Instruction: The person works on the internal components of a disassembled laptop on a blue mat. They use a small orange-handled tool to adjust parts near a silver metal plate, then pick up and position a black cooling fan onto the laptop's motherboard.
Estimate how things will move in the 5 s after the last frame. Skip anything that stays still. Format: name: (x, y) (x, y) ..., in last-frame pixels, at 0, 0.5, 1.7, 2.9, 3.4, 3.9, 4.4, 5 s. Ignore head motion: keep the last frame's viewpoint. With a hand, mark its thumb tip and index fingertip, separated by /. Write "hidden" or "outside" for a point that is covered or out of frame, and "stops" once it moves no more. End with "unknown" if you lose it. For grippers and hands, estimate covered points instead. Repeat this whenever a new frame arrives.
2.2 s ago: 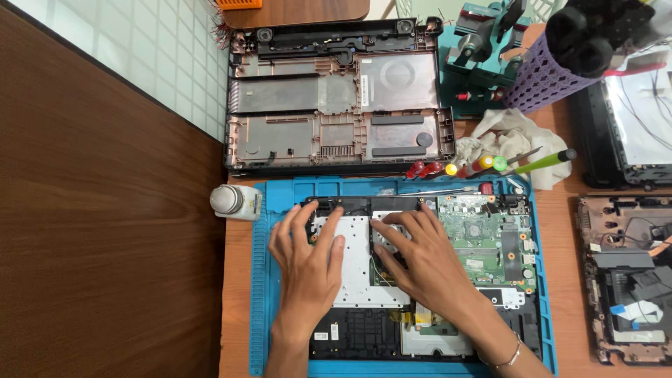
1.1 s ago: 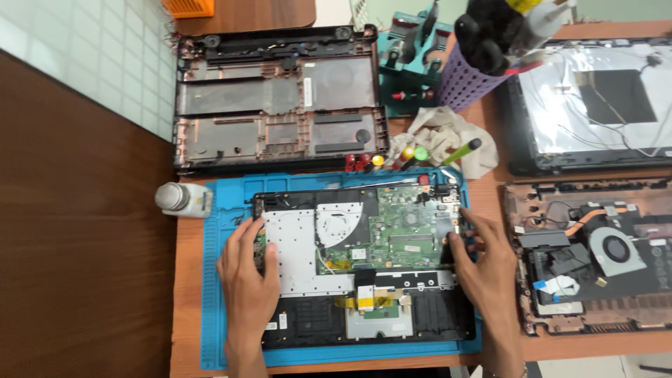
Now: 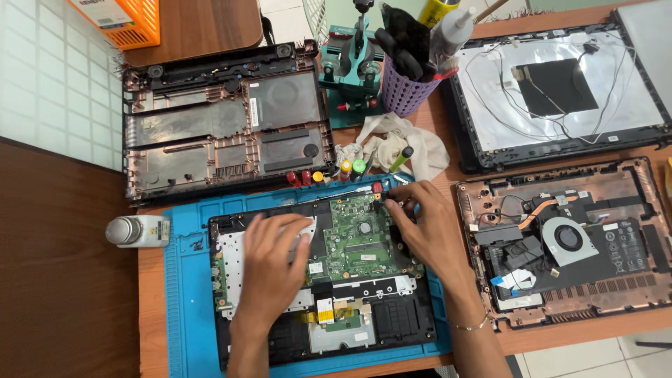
left hand: (305, 239)/(308, 224) (355, 214)/(358, 204) (355, 219)/(360, 207) stops

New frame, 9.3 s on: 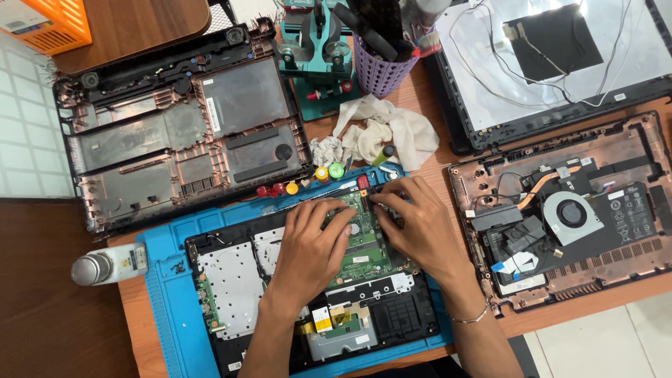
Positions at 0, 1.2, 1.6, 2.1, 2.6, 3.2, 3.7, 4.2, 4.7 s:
right hand: (378, 210)/(374, 196) (379, 207)/(374, 198) (379, 207)/(374, 196) (379, 205)/(379, 197) (376, 208)/(377, 197) (374, 208)/(376, 199) (378, 209)/(374, 199) (384, 207)/(389, 200) (379, 207)/(386, 199)

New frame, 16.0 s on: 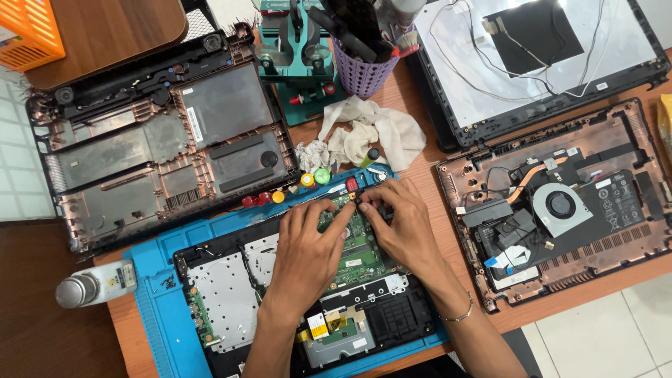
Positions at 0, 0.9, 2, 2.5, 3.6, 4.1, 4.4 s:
right hand: (363, 207)/(366, 198) (369, 206)/(368, 196) (371, 203)/(373, 196) (373, 208)/(378, 203) (385, 210)/(381, 203) (386, 208)/(381, 202) (383, 216)/(373, 205)

